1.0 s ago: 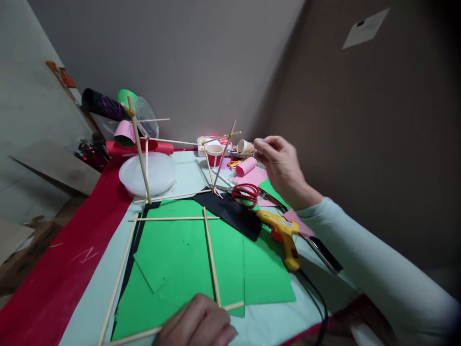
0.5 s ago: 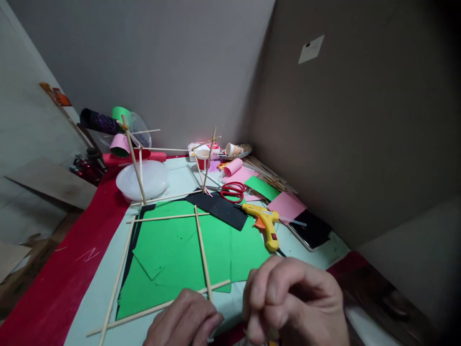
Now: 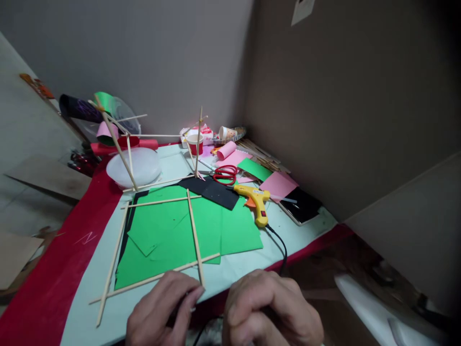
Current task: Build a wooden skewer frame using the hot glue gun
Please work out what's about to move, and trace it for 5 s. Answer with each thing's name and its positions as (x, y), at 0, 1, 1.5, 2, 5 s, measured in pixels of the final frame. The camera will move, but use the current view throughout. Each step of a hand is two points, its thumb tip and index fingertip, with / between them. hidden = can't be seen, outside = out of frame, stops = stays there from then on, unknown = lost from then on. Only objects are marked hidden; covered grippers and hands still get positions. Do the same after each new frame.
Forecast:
square wooden skewer frame: (195, 236) (195, 236) (194, 239) (196, 239) (189, 248)
left hand: (191, 286)/(200, 293) (186, 268)/(190, 267) (195, 274)/(201, 254) (193, 273)/(201, 261) (165, 275)/(176, 268)
right hand: (232, 331)/(225, 343) (237, 277)/(233, 275) (230, 273)/(220, 267) (222, 269)/(208, 259) (327, 116)/(319, 118)

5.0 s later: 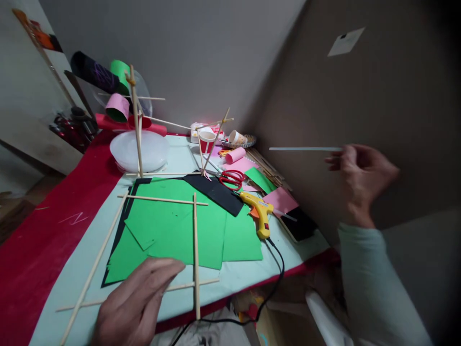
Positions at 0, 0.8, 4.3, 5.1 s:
long wooden skewer: hidden hidden (278, 187) (182, 259)
translucent glue stick: (306, 149) (172, 255) hidden hidden
left hand: (170, 277)/(184, 272) (201, 291)/(199, 289) (192, 270)/(196, 256) (194, 265)/(199, 268)
right hand: (347, 150)/(337, 149) (227, 333)/(221, 326) (319, 227)/(310, 233) (230, 315)/(224, 330)

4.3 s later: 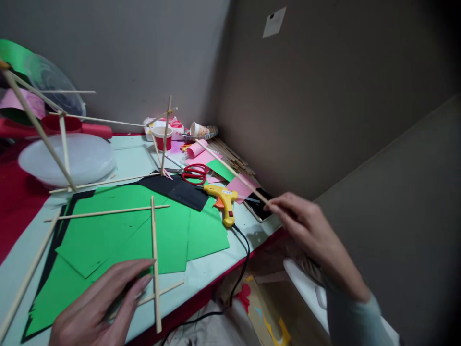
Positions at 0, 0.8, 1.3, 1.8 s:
long wooden skewer: (234, 173) (123, 277) (147, 292) (103, 196)
left hand: (147, 282)/(153, 265) (133, 281)/(145, 281) (68, 291)/(63, 260) (146, 276)/(148, 278)
right hand: (272, 204)/(266, 211) (186, 318)/(182, 334) (226, 306)/(218, 324) (211, 239)/(213, 239)

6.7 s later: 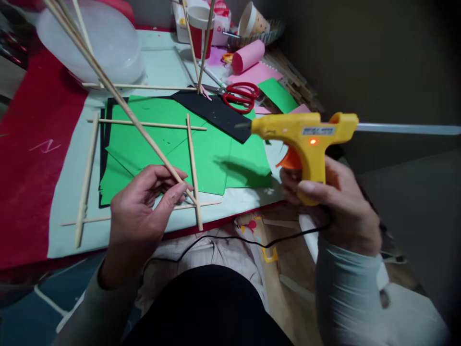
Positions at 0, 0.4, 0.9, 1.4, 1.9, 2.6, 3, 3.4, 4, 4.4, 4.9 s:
yellow hot glue gun: (306, 141) (267, 180) (252, 194) (252, 192) (253, 200) (250, 205) (246, 206) (251, 198) (254, 192) (278, 179) (282, 174)
long wooden skewer: (126, 109) (138, 113) (140, 110) (134, 116) (150, 130) (149, 136) (150, 138) (152, 140) (161, 134) (172, 124) (193, 114)
left hand: (188, 182)/(184, 178) (189, 184)/(187, 179) (191, 183)/(188, 179) (182, 181)/(183, 177) (184, 184)/(185, 180) (181, 183)/(184, 179) (181, 185)/(183, 182) (183, 184)/(186, 182) (186, 185)/(192, 178) (191, 182)/(196, 173) (196, 180)/(201, 172)
right hand: (296, 182)/(291, 167) (263, 214)/(254, 205) (255, 208)/(252, 225) (256, 206)/(255, 226) (259, 219)/(257, 224) (252, 231)/(252, 225) (250, 231)/(246, 222) (254, 216)/(267, 233) (260, 207)/(267, 225) (283, 188)/(271, 206) (286, 182)/(271, 196)

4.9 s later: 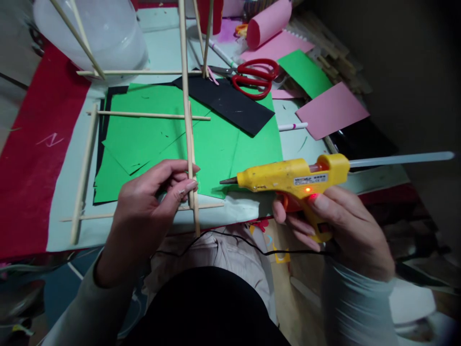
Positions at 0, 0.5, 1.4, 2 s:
yellow hot glue gun: (300, 181) (298, 181) (288, 182) (291, 182)
long wooden skewer: (187, 101) (189, 94) (193, 119) (193, 85)
left hand: (191, 180)/(198, 172) (192, 180)/(198, 173) (194, 178)/(199, 178) (194, 191)/(197, 186)
right hand: (305, 192)/(282, 207) (306, 195)/(290, 215) (298, 192)/(270, 216) (298, 200)/(270, 219)

